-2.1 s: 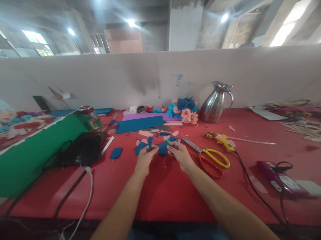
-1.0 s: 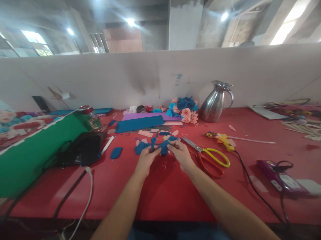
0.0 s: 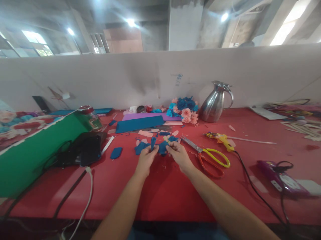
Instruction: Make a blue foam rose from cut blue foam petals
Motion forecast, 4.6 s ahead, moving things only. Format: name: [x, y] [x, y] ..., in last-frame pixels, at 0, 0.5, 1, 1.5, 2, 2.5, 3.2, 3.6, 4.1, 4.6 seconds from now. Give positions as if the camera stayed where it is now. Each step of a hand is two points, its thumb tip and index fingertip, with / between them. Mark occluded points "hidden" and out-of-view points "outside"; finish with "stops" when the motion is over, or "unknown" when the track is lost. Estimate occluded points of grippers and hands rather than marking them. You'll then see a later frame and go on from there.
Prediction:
blue foam rose bud: [153, 142] [153, 142] [153, 142] [149, 141] [148, 141] [148, 140] [147, 141] [148, 142] [145, 142] [145, 141]
blue foam petal: [162, 147] [163, 149] [163, 148] [161, 149] [161, 149] [161, 150] [160, 150] [157, 155] stops
yellow and red handled scissors: [205, 154] [205, 154] [205, 154] [205, 154] [205, 154] [205, 154] [205, 154] [203, 153] [202, 154] [189, 159]
right hand: [165, 146]/[167, 149] [165, 147]/[167, 149] [165, 146]/[167, 149] [163, 150]/[165, 152] [161, 152]/[166, 154] [162, 152]/[164, 154] [162, 151]/[163, 154] [204, 159]/[203, 150] [211, 163]/[207, 154] [189, 175]/[188, 155]

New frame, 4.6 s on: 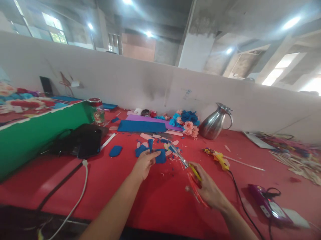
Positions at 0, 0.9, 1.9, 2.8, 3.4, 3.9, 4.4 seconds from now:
blue foam rose bud: [150, 144] [149, 144] [155, 146] stops
blue foam petal: [160, 157] [160, 157] [160, 157] [160, 157] [167, 159] [161, 162] [161, 162]
yellow and red handled scissors: [190, 170] [181, 174] [192, 176] [206, 168] [208, 169] stops
yellow hot glue gun: [218, 157] [218, 157] [218, 157] [218, 157] [218, 157] [218, 155] [223, 148]
left hand: [161, 152]/[156, 153] [161, 152]/[156, 153] [164, 157]/[161, 156] [163, 154]/[162, 155] [168, 155]/[165, 154] [165, 154]/[161, 155] [164, 155]/[160, 155]
right hand: [188, 186]/[188, 166] [179, 184]/[178, 170] [192, 187]/[186, 174] [196, 165]/[193, 160] [169, 159]/[169, 161] [214, 154]/[216, 154] [222, 153]/[223, 155]

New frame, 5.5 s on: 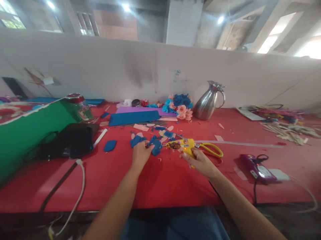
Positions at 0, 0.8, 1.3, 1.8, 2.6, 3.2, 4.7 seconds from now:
blue foam rose bud: [152, 141] [155, 142] [155, 143] [156, 142] [156, 142] [156, 142] [158, 134]
yellow hot glue gun: [185, 145] [174, 153] [173, 153] [174, 152] [186, 142] [195, 135] [206, 135]
left hand: [152, 146]/[152, 146] [153, 147]/[153, 147] [153, 147]/[152, 148] [153, 147]/[152, 149] [153, 147]/[152, 148] [154, 147]/[153, 148] [156, 140]/[159, 142]
right hand: [183, 154]/[184, 158] [171, 159]/[177, 164] [171, 159]/[175, 163] [171, 158]/[175, 162] unknown

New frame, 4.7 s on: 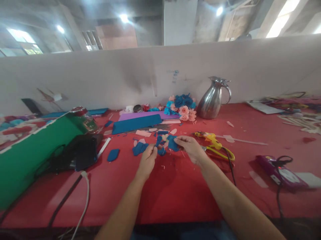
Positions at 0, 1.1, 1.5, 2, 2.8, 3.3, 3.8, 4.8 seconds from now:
blue foam rose bud: [159, 141] [160, 143] [160, 143] [162, 143] [165, 145] stops
left hand: [157, 147]/[161, 148] [161, 150]/[161, 148] [161, 151]/[161, 148] [164, 151]/[163, 150] [166, 153]/[166, 154] stops
right hand: [173, 140]/[174, 143] [172, 140]/[172, 143] [173, 140]/[173, 142] [173, 140]/[172, 143] [170, 142]/[171, 145] [169, 143]/[170, 145] [168, 143]/[169, 145] [170, 146]/[169, 144]

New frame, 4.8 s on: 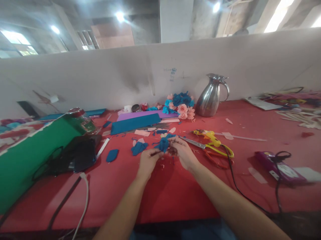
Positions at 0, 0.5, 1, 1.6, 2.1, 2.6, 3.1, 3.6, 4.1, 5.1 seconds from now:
right hand: [169, 145]/[168, 143] [165, 151]/[163, 151] [162, 151]/[162, 150] [166, 148]/[165, 145] unknown

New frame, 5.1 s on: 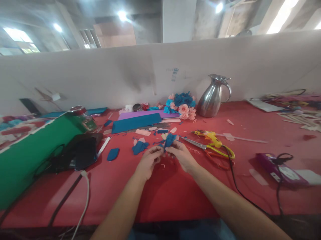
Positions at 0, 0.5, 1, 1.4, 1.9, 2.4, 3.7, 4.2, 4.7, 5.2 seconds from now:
blue foam rose bud: [169, 141] [169, 142] [168, 144] [168, 144] [166, 143] [167, 144] [168, 146] [169, 147] stops
right hand: [166, 149]/[166, 148] [167, 148]/[168, 148] [166, 148]/[168, 148] [167, 148]/[170, 145] [168, 145]/[169, 144] [169, 146]/[169, 147] [169, 143]/[170, 147] [170, 142]/[171, 145] [168, 144]/[167, 148] [171, 140]/[170, 146]

